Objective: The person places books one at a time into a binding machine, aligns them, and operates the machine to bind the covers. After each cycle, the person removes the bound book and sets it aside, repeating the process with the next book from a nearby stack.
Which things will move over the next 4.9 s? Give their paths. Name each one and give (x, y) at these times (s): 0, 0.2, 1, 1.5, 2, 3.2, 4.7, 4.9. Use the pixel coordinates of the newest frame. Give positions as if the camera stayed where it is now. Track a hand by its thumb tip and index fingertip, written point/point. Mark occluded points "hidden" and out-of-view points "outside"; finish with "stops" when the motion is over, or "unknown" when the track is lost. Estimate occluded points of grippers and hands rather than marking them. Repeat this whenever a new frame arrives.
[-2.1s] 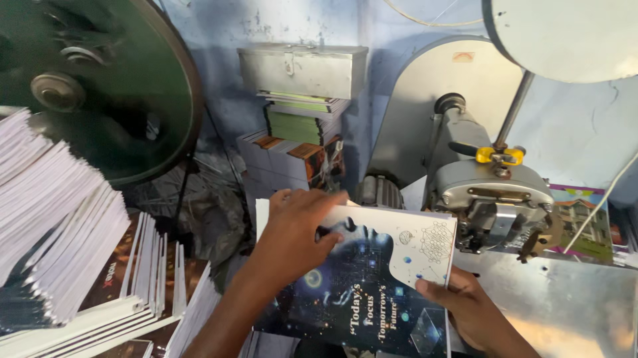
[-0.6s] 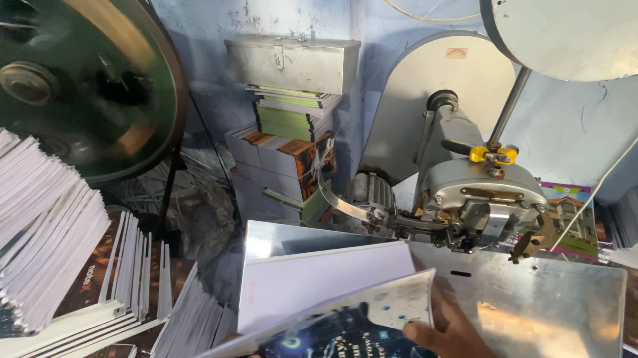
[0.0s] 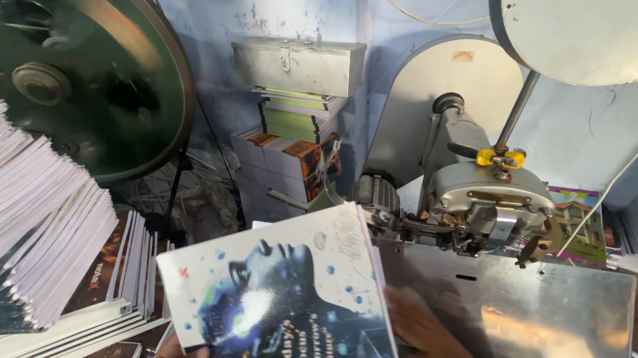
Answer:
blue notebook with face design: (279, 298) (252, 292) (257, 259) (286, 274) (292, 278) (328, 284) (407, 297) (409, 298)
left hand: (211, 312)/(221, 296) (177, 311)/(188, 295) (185, 249)/(191, 255) (232, 252)/(232, 251) (246, 250)/(243, 254) (281, 260)/(278, 219) (350, 273)/(342, 231) (353, 271)/(344, 229)
right hand: (393, 341)/(378, 312) (359, 314)/(339, 296) (323, 267)/(312, 262) (340, 253)/(339, 263) (345, 260)/(352, 275) (392, 269)/(410, 292) (473, 285)/(489, 250) (471, 286)/(490, 249)

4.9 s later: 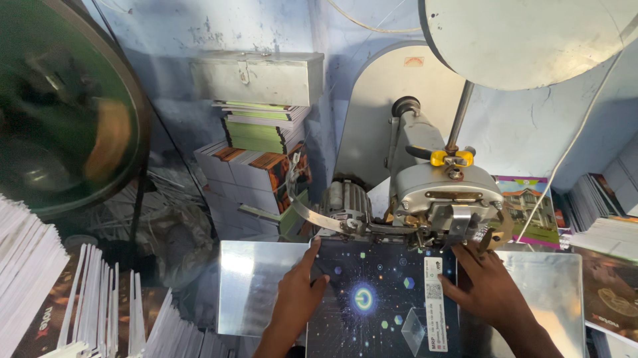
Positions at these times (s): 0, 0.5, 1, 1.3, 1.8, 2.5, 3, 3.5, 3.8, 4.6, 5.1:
blue notebook with face design: (384, 299) (384, 296) (386, 299) (401, 299) (428, 301) (447, 305) (467, 306) (483, 305) (494, 308) (494, 312) (535, 310)
left hand: (327, 279)/(315, 238) (329, 280)/(317, 239) (330, 282)/(318, 241) (344, 282)/(333, 241) (372, 282)/(359, 242) (386, 286)/(377, 254) (405, 289)/(396, 256) (410, 287)/(408, 263) (421, 289)/(418, 265) (427, 298)/(423, 265) (468, 320)/(461, 284)
right hand: (441, 280)/(455, 243) (445, 281)/(456, 246) (445, 281)/(455, 244) (446, 276)/(458, 240) (443, 279)/(456, 245) (460, 280)/(470, 242) (438, 271)/(454, 249) (444, 265)/(455, 246) (455, 266)/(467, 246) (479, 283)/(493, 273) (533, 285)/(520, 243)

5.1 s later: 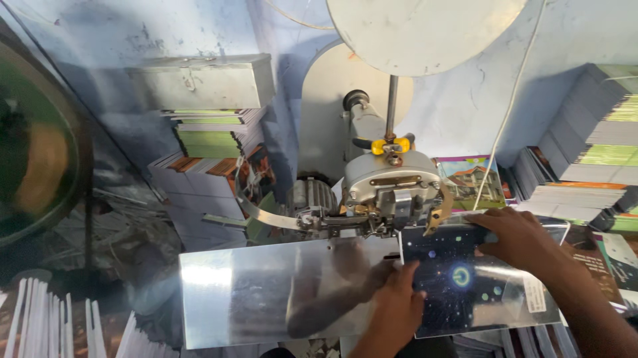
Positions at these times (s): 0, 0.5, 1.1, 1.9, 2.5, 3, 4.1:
blue notebook with face design: (480, 275) (524, 269) (576, 252) (554, 237) (583, 241) (637, 272) hidden
left hand: (423, 293)/(415, 261) (540, 303)/(492, 261) outside/(584, 257) (523, 258)/(520, 248) (509, 243)/(508, 235) (503, 255)/(496, 241) (461, 265)/(446, 240)
right hand: (479, 253)/(466, 216) (531, 269)/(531, 242) (584, 340)/(593, 287) (589, 314)/(616, 308) (628, 336)/outside outside (542, 311)/(542, 319)

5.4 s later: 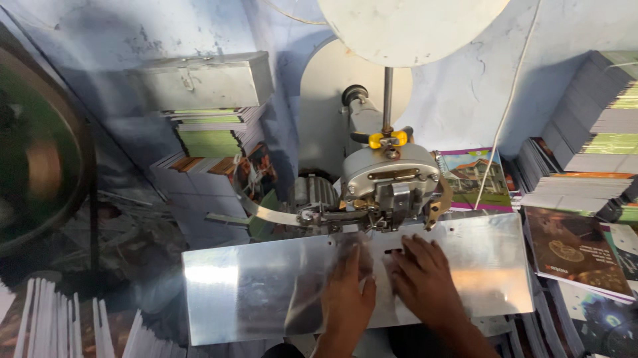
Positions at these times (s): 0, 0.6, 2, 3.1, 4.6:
brown notebook with gold brain design: hidden hidden outside outside (35, 273)
left hand: (371, 280)/(355, 244) (322, 282)/(308, 250) outside outside (156, 351)/(100, 318)
right hand: (395, 275)/(394, 252) (332, 266)/(324, 242) (285, 265)/(282, 236) (290, 275)/(290, 244) (148, 268)/(141, 266)

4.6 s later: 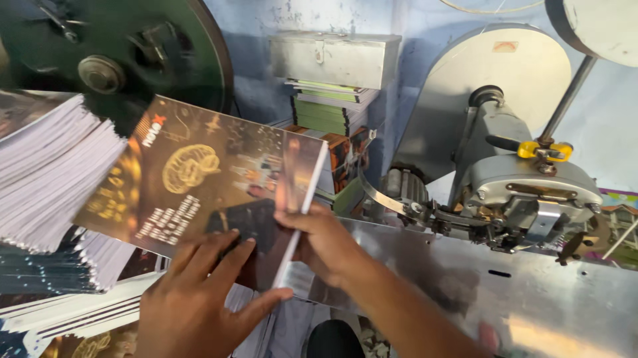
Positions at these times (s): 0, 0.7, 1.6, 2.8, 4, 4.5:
brown notebook with gold brain design: (209, 189) (362, 282) (443, 327) (401, 307) (294, 242) (328, 264)
left hand: (285, 286)/(247, 243) (337, 248)/(330, 200) (413, 291)/(418, 273) (325, 336)/(339, 310) (221, 248)/(230, 244) (279, 234)/(272, 237)
right hand: (279, 213)/(269, 210) (434, 299)/(408, 275) outside/(496, 348) (501, 328)/(473, 283) (363, 279)/(348, 265) (389, 251)/(385, 250)

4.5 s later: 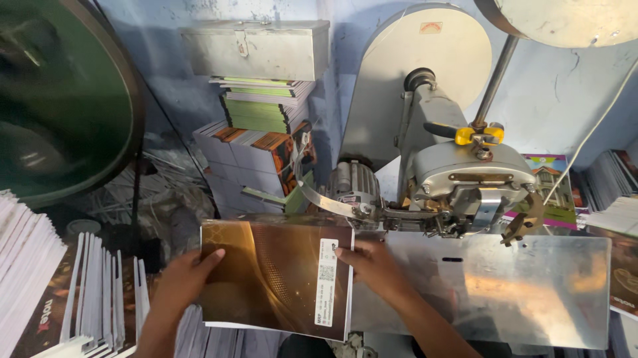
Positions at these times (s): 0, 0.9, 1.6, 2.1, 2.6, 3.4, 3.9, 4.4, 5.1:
brown notebook with gold brain design: (277, 276) (289, 280) (327, 290) (367, 291) (399, 291) (401, 291) (406, 292) (444, 295) (457, 293)
left hand: (219, 252)/(213, 255) (224, 253)/(229, 252) (262, 256)/(252, 220) (300, 255)/(288, 219) (329, 260)/(316, 221) (333, 260)/(319, 222) (339, 260)/(337, 236) (375, 263)/(377, 237) (388, 262)/(389, 238)
right hand: (339, 253)/(336, 251) (352, 241)/(350, 254) (394, 244)/(393, 258) (435, 245)/(432, 255) (465, 251)/(486, 259) (471, 259)/(472, 231) (473, 260)/(475, 231) (464, 265)/(470, 235) (477, 264)/(485, 229)

